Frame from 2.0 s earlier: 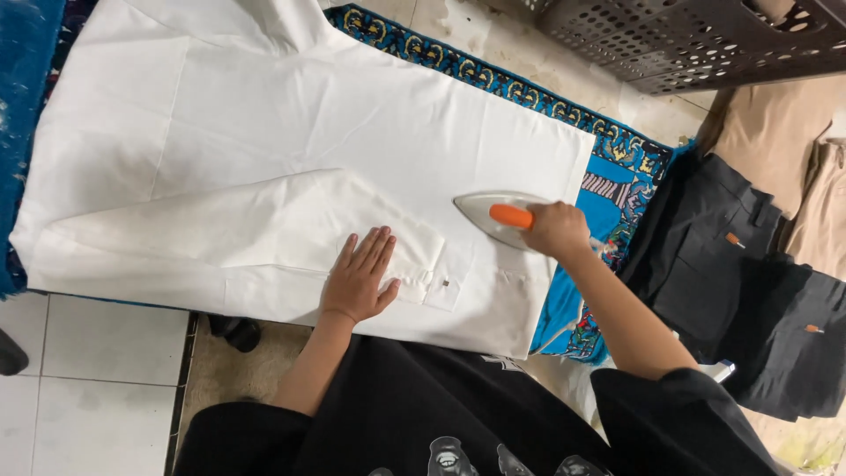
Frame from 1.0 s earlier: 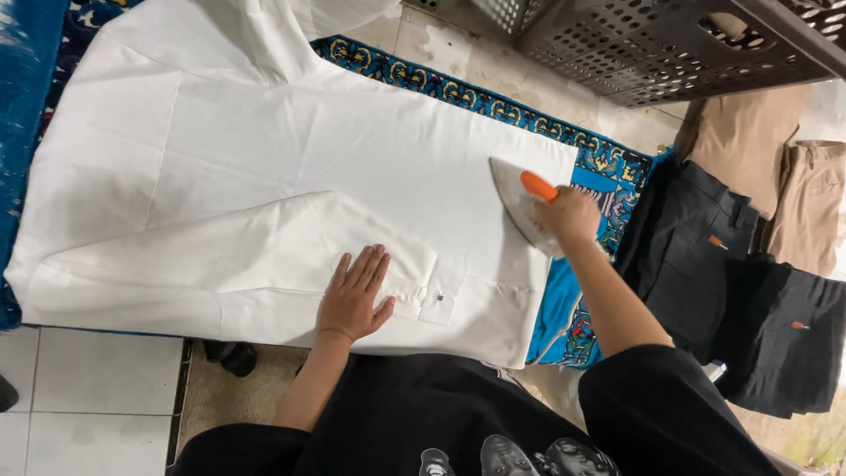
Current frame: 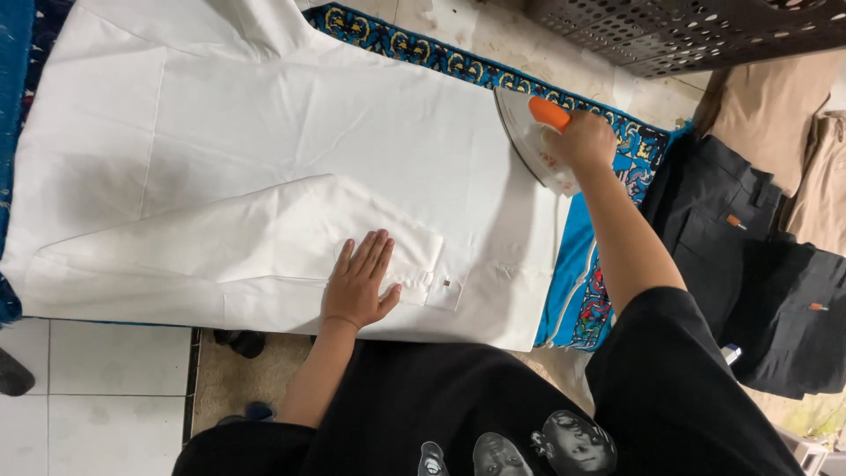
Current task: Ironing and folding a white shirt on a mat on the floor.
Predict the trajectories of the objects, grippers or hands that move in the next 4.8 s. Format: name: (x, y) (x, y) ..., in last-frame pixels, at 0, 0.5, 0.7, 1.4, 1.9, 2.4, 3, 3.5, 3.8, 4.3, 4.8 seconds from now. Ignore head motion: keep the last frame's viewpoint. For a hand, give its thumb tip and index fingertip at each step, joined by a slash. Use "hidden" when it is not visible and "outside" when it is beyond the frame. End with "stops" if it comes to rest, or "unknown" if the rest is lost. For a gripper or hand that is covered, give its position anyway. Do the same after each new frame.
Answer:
white iron with orange handle: (539, 139) (511, 238) (499, 221) (497, 219) (498, 136) (493, 243) (440, 183) (464, 234) (459, 235) (472, 229) (457, 117)
right hand: (544, 136)/(566, 127) (533, 255)/(536, 240) (518, 234)/(524, 217) (517, 233)/(522, 222) (503, 136)/(522, 129) (512, 260)/(515, 252) (457, 195)/(467, 183) (487, 251)/(491, 243) (481, 254)/(486, 245) (496, 242)/(496, 234) (469, 116)/(489, 102)

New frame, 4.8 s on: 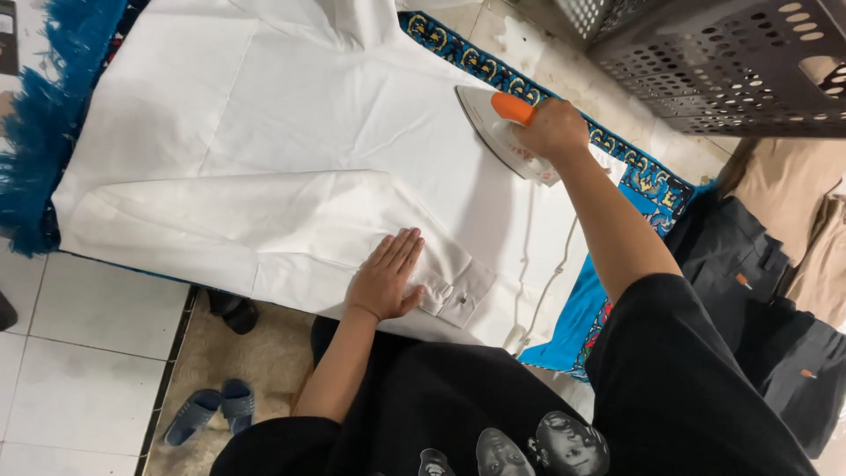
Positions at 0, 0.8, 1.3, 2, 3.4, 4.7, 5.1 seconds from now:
white iron with orange handle: (506, 131) (529, 228) (578, 184) (576, 220) (486, 144) (433, 121) (345, 135)
white long-sleeved shirt: (344, 172) (344, 172) (344, 172) (344, 172) (344, 172) (323, 133) (327, 143)
left hand: (422, 287)/(423, 238) (420, 284)/(421, 238) (419, 285)/(421, 239) (418, 287)/(419, 239) (255, 99)/(232, 67) (199, 51)/(182, 29) (186, 41)/(172, 25)
right hand: (519, 132)/(538, 122) (548, 242)/(552, 237) (582, 190)/(599, 192) (583, 225)/(593, 230) (498, 154)/(508, 144) (449, 130)/(459, 129) (366, 148)/(370, 147)

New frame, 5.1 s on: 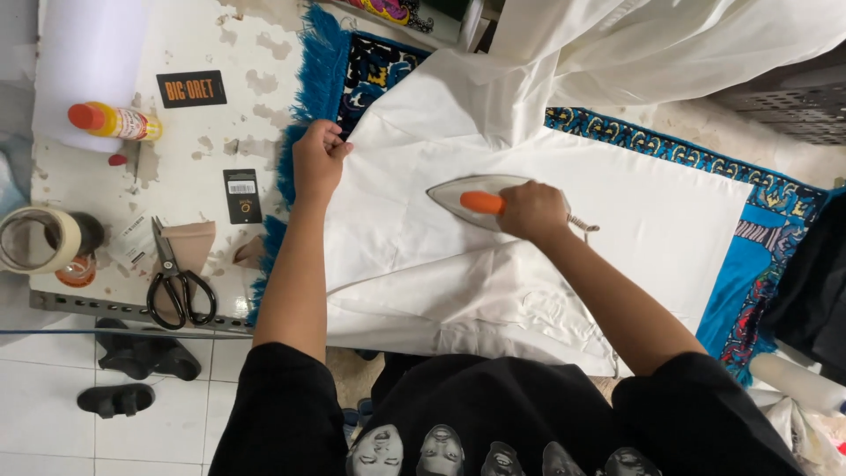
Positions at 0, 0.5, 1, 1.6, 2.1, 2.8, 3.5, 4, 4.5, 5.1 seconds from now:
white iron with orange handle: (485, 202) (473, 203) (442, 195) (423, 172) (403, 175) (380, 196) (429, 213) (553, 241) (433, 208) (650, 198)
white long-sleeved shirt: (509, 238) (514, 244) (519, 244) (517, 254) (508, 248) (505, 248) (520, 251) (518, 255) (529, 248) (523, 252)
left hand: (350, 146)/(339, 135) (352, 149)/(339, 139) (393, 122)/(379, 119) (336, 187)/(328, 183) (348, 228)/(326, 230) (335, 236)/(332, 240) (335, 236)/(333, 239) (333, 238)/(329, 239) stops
right hand: (510, 215)/(508, 209) (497, 217)/(498, 208) (466, 209)/(469, 197) (440, 186)/(455, 172) (417, 185)/(435, 173) (397, 207)/(408, 190) (456, 220)/(463, 207) (576, 256)/(578, 244) (458, 218)/(461, 208) (653, 197)/(667, 191)

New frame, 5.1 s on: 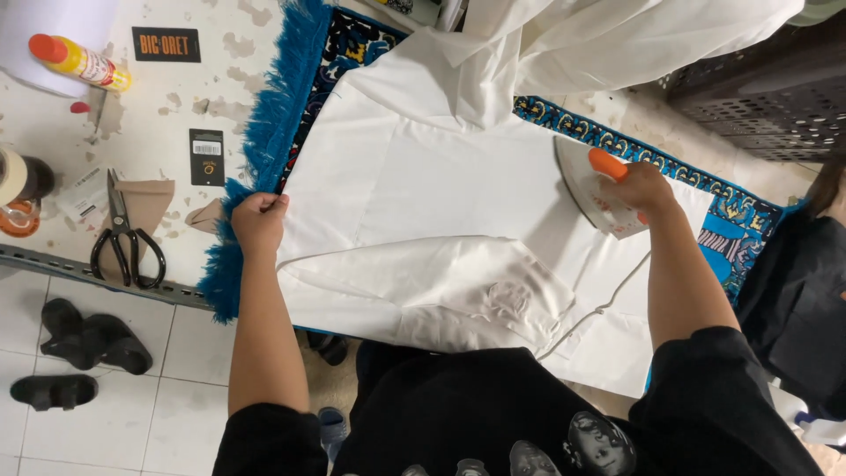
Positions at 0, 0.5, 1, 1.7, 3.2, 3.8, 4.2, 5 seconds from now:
white iron with orange handle: (603, 185) (480, 178) (528, 178) (565, 261) (674, 311) (716, 358) (707, 349) (714, 340)
white long-sleeved shirt: (478, 227) (476, 227) (475, 226) (478, 233) (484, 261) (484, 261) (484, 261) (463, 223)
left hand: (287, 199)/(282, 201) (283, 200)/(277, 201) (283, 198)/(277, 199) (280, 195)/(274, 196) (460, 347)/(465, 325) (404, 376)/(393, 358) (370, 370)/(358, 358) (316, 251)/(291, 219)
right hand: (604, 182)/(619, 181) (507, 186)/(508, 181) (540, 188)/(546, 178) (576, 273)/(581, 267) (682, 314)/(679, 317) (696, 350)/(695, 351) (665, 338)/(708, 369) (541, 338)/(545, 339)

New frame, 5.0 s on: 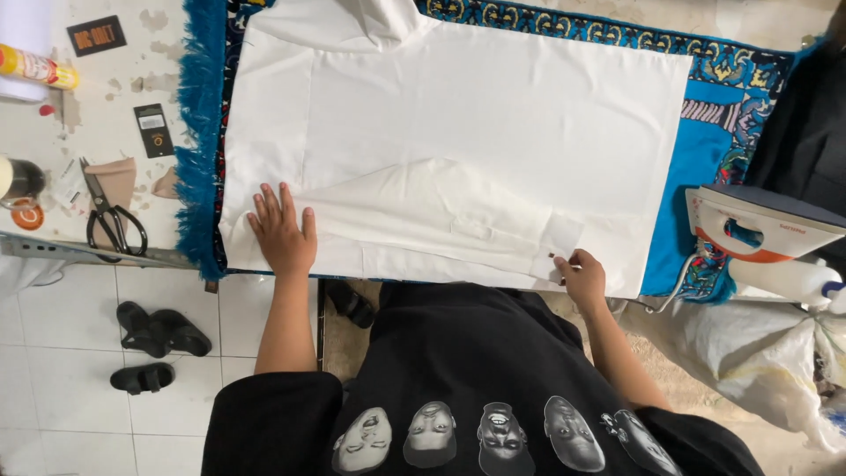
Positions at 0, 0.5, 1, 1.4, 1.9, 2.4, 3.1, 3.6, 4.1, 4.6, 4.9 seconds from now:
white long-sleeved shirt: (449, 159) (452, 154) (455, 155) (455, 155) (449, 151) (432, 178) (417, 202) (414, 208) (416, 212) (420, 214) (431, 211)
left hand: (309, 209)/(283, 186) (397, 232)/(396, 204) (370, 149)/(354, 118) outside outside (184, 197)/(164, 185) (215, 327)/(197, 322) (210, 344)/(194, 342) (215, 378)/(199, 378) (265, 373)/(250, 363) (279, 372)/(262, 359)
right hand: (559, 260)/(566, 261) (529, 258)/(539, 227) (573, 210)/(580, 195) (601, 98)/(615, 65) (617, 92)/(623, 56) (639, 148)/(635, 142) (616, 247)/(605, 219) (608, 268)/(599, 235) (616, 273)/(601, 236) (611, 276)/(605, 244) (606, 284)/(632, 236)

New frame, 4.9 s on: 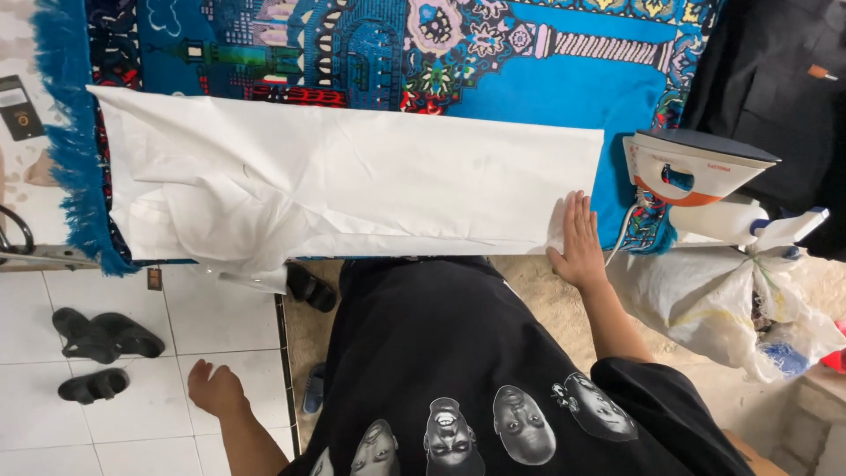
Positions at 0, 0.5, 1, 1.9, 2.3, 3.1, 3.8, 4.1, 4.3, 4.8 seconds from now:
left hand: (220, 373)/(201, 361) (220, 236)/(212, 224) (139, 131)/(143, 138) (181, 143)/(146, 113) (120, 134)/(75, 113) (100, 102)/(89, 97) (93, 84)/(79, 74) (128, 93)/(116, 80) (102, 98)/(75, 83) (209, 124)/(160, 97)
right hand: (550, 250)/(572, 198) (532, 163)/(565, 133) (542, 154)/(572, 127) (542, 148)/(572, 122) (539, 145)/(570, 119) (542, 144)/(572, 118) (558, 123)/(558, 121) (560, 121)/(564, 117) (558, 141)/(574, 120) (542, 153)/(571, 127)

